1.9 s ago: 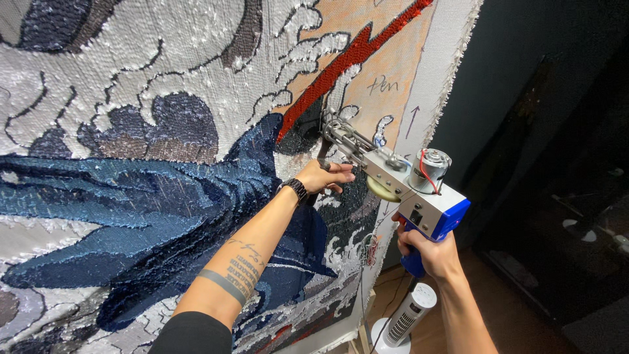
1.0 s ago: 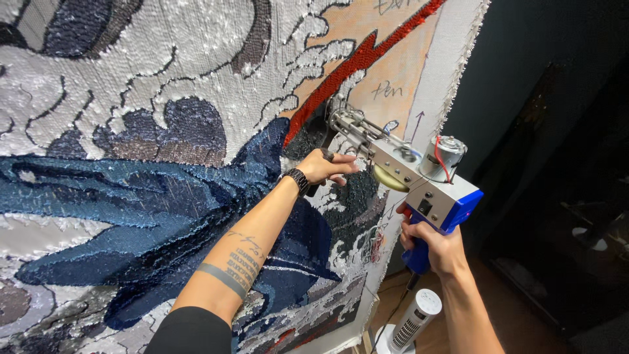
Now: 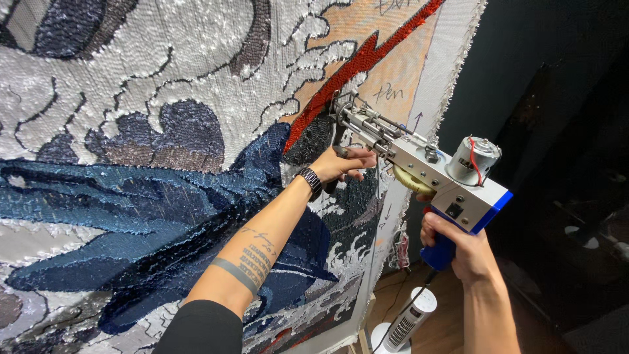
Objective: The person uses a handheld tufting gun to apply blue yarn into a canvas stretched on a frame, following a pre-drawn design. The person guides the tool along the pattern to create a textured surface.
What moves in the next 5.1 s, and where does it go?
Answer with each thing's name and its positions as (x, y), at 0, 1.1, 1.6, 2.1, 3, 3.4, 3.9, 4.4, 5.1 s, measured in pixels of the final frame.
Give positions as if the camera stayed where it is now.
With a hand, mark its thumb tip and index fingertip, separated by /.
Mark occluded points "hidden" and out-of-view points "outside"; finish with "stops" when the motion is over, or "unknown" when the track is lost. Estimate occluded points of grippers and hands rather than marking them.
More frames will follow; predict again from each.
tufting gun with blue handle: (434, 179) (467, 197) (449, 199) (439, 191) (447, 199) (433, 185) (418, 177) (425, 175) (422, 171)
left hand: (367, 165)/(371, 152) (388, 182)/(386, 178) (372, 196)/(372, 193) (370, 193)/(366, 191) (373, 194)/(373, 192) (369, 184)/(365, 184) (359, 176)/(354, 172) (366, 171)/(365, 160) (364, 162)/(363, 149)
right hand: (424, 215)/(425, 226) (462, 242)/(447, 223) (444, 244)/(431, 227) (431, 237)/(421, 224) (441, 251)/(429, 228) (426, 235)/(416, 219) (404, 224)/(398, 215) (415, 226)/(407, 214) (415, 218)/(414, 214)

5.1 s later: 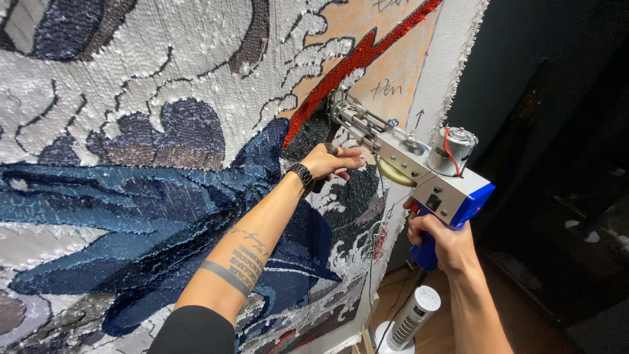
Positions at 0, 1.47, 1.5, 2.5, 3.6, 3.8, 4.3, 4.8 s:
tufting gun with blue handle: (419, 171) (466, 186) (464, 184) (427, 173) (428, 173) (441, 178) (466, 189) (474, 186)
left hand: (360, 164)/(359, 151) (387, 177)/(388, 178) (387, 178)/(387, 178) (371, 167)/(368, 163) (368, 162)/(369, 153) (378, 164)/(380, 158) (389, 173)/(393, 175) (387, 182)/(385, 181)
right hand: (412, 219)/(411, 214) (465, 241)/(443, 221) (464, 241)/(443, 221) (421, 226)/(417, 219) (421, 221)/(419, 213) (436, 229)/(431, 218) (465, 245)/(445, 217) (472, 243)/(449, 218)

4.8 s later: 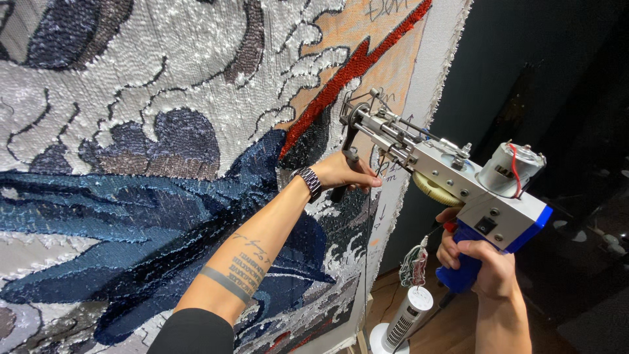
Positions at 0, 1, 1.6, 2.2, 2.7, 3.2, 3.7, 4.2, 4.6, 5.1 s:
tufting gun with blue handle: (460, 189) (423, 160) (415, 162) (426, 162) (446, 189) (460, 212) (437, 211) (430, 206) (418, 195) (407, 183)
left hand: (377, 185)/(375, 183) (344, 176)/(345, 170) (342, 170)/(342, 164) (356, 164)/(358, 155) (378, 171)/(380, 173) (390, 188)/(389, 190) (373, 194)/(374, 193) (369, 191)/(368, 191) (362, 183)/(362, 186) (353, 176)/(353, 173)
right hand: (458, 243)/(437, 219) (420, 204)/(397, 193) (395, 212)/(386, 195) (412, 216)/(395, 195) (438, 248)/(416, 226) (451, 271)/(430, 246) (433, 267)/(414, 243) (427, 261)/(409, 241) (413, 248)/(398, 232) (396, 237)/(386, 216)

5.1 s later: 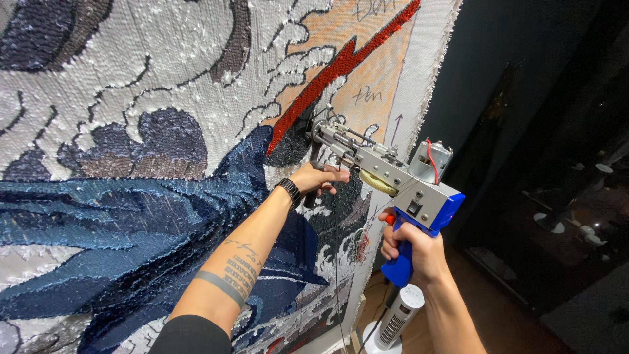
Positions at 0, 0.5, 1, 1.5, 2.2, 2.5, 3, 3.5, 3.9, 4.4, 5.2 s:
tufting gun with blue handle: (399, 183) (405, 176) (433, 204) (448, 214) (471, 222) (482, 230) (467, 226) (451, 218) (440, 212) (423, 203) (412, 197)
left hand: (345, 177)/(344, 175) (350, 171)/(350, 162) (363, 182)/(368, 181) (377, 195)/(380, 191) (383, 208)/(399, 200) (391, 217)/(394, 220) (377, 216)/(387, 210) (367, 219)/(370, 222) (363, 205)/(371, 205) (356, 202)/(362, 200) (354, 193)/(353, 190)
right hand: (392, 237)/(381, 216) (401, 232)/(388, 210) (428, 257)/(412, 233) (445, 269)/(427, 243) (474, 281)/(449, 254) (485, 287)/(457, 258) (473, 280)/(446, 250) (458, 274)/(435, 247) (447, 267)/(428, 245) (429, 254)/(414, 235) (416, 251)/(406, 231)

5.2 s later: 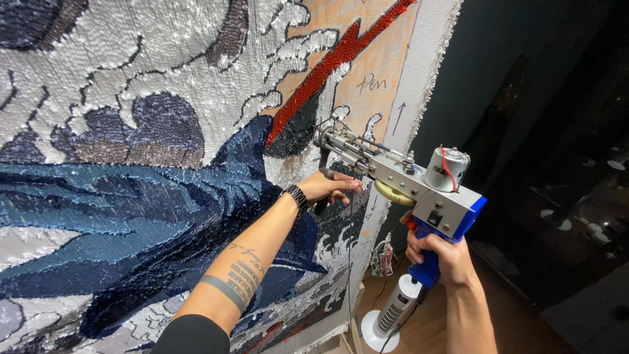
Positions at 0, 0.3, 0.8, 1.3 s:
tufting gun with blue handle: (415, 189) (399, 190) (394, 187) (395, 185)
left hand: (356, 183)/(355, 180) (353, 177)/(351, 173) (345, 175)/(350, 172) (344, 173)/(351, 165)
right hand: (415, 244)/(406, 224) (399, 240)/(398, 242) (396, 230)/(393, 219) (400, 230)/(399, 223)

